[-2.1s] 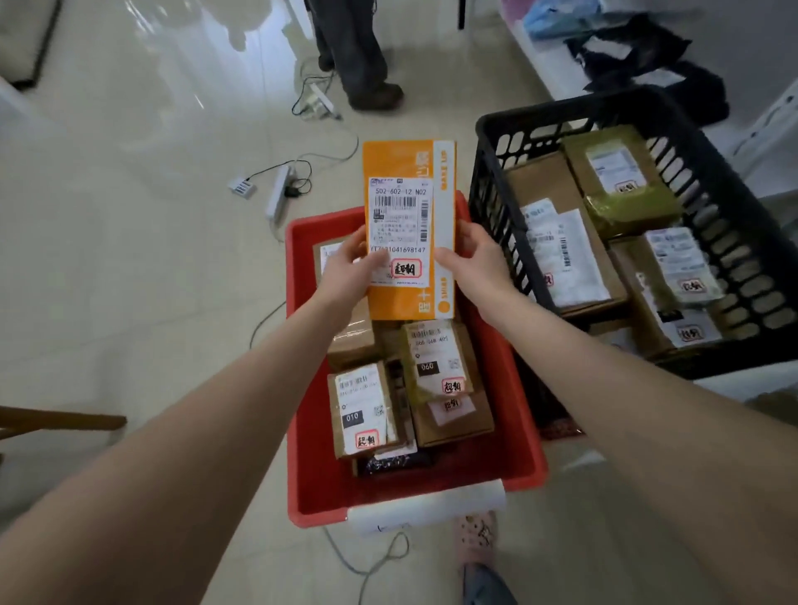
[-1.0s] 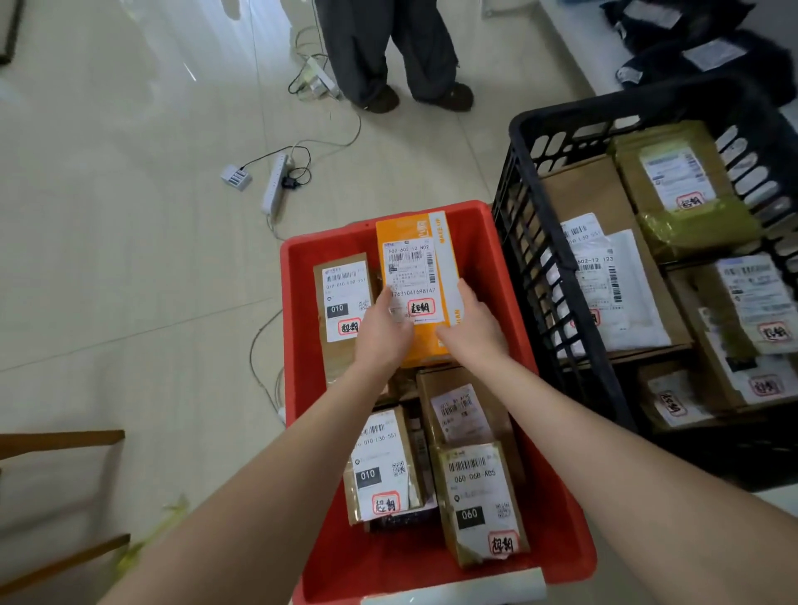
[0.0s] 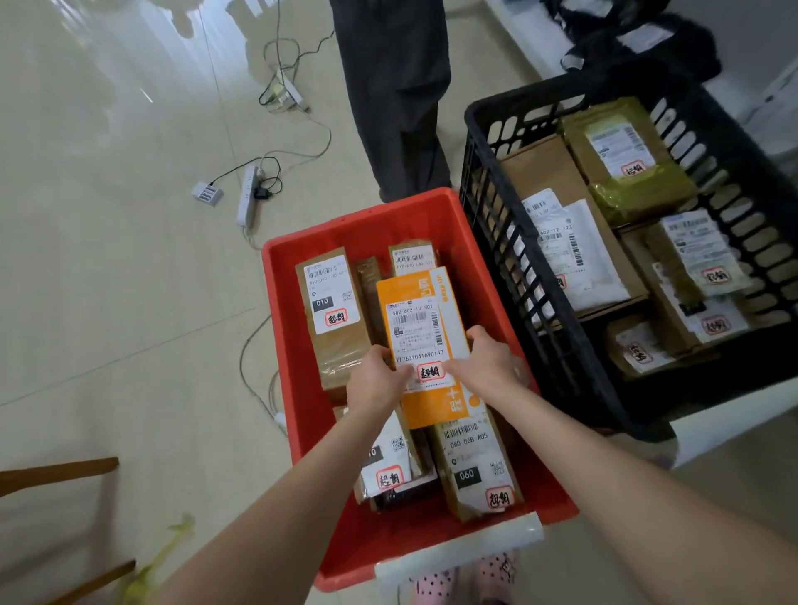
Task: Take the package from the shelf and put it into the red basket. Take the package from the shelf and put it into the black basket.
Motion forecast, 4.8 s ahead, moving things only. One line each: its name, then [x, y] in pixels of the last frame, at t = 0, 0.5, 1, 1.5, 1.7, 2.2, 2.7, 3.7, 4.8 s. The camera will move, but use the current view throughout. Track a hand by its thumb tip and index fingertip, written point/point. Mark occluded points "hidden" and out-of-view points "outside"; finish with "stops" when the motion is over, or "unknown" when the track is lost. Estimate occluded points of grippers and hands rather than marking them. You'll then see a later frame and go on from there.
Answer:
orange and white box: [428, 346] [435, 331] [443, 340] stops
left hand: [410, 360]/[396, 356] [414, 350]/[399, 338] [433, 364]/[414, 325] [441, 415]/[426, 341] [450, 455]/[457, 374] outside/[695, 553] outside outside outside
right hand: [445, 358]/[463, 344] [450, 334]/[466, 318] [460, 384]/[476, 323] [472, 413]/[499, 347] [480, 456]/[521, 390] outside/[761, 597] outside outside outside

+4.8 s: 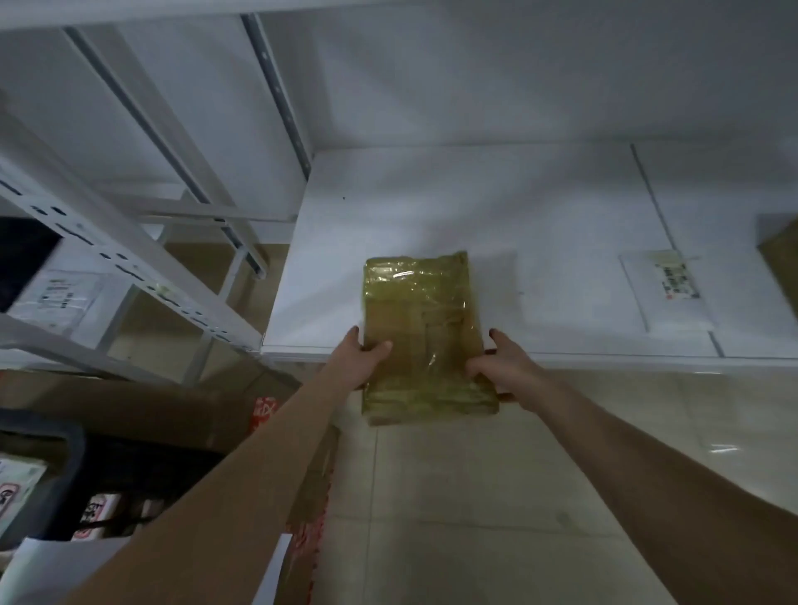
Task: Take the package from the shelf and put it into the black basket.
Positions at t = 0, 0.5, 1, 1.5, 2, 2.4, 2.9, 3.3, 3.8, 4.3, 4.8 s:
cardboard box wrapped in yellow tape: [424, 337] [514, 378] [690, 400] [728, 440] [728, 386] [666, 375] [614, 410] [546, 415] [359, 542] outside outside
left hand: [391, 338]/[362, 326] [461, 402]/[468, 355] [747, 378]/[776, 418] outside outside outside/[703, 424] [699, 543]/[591, 450] [564, 595]/[463, 497] outside unknown
right hand: [463, 368]/[486, 334] [595, 464]/[600, 418] outside outside outside outside outside [786, 515]/[796, 442] outside outside outside

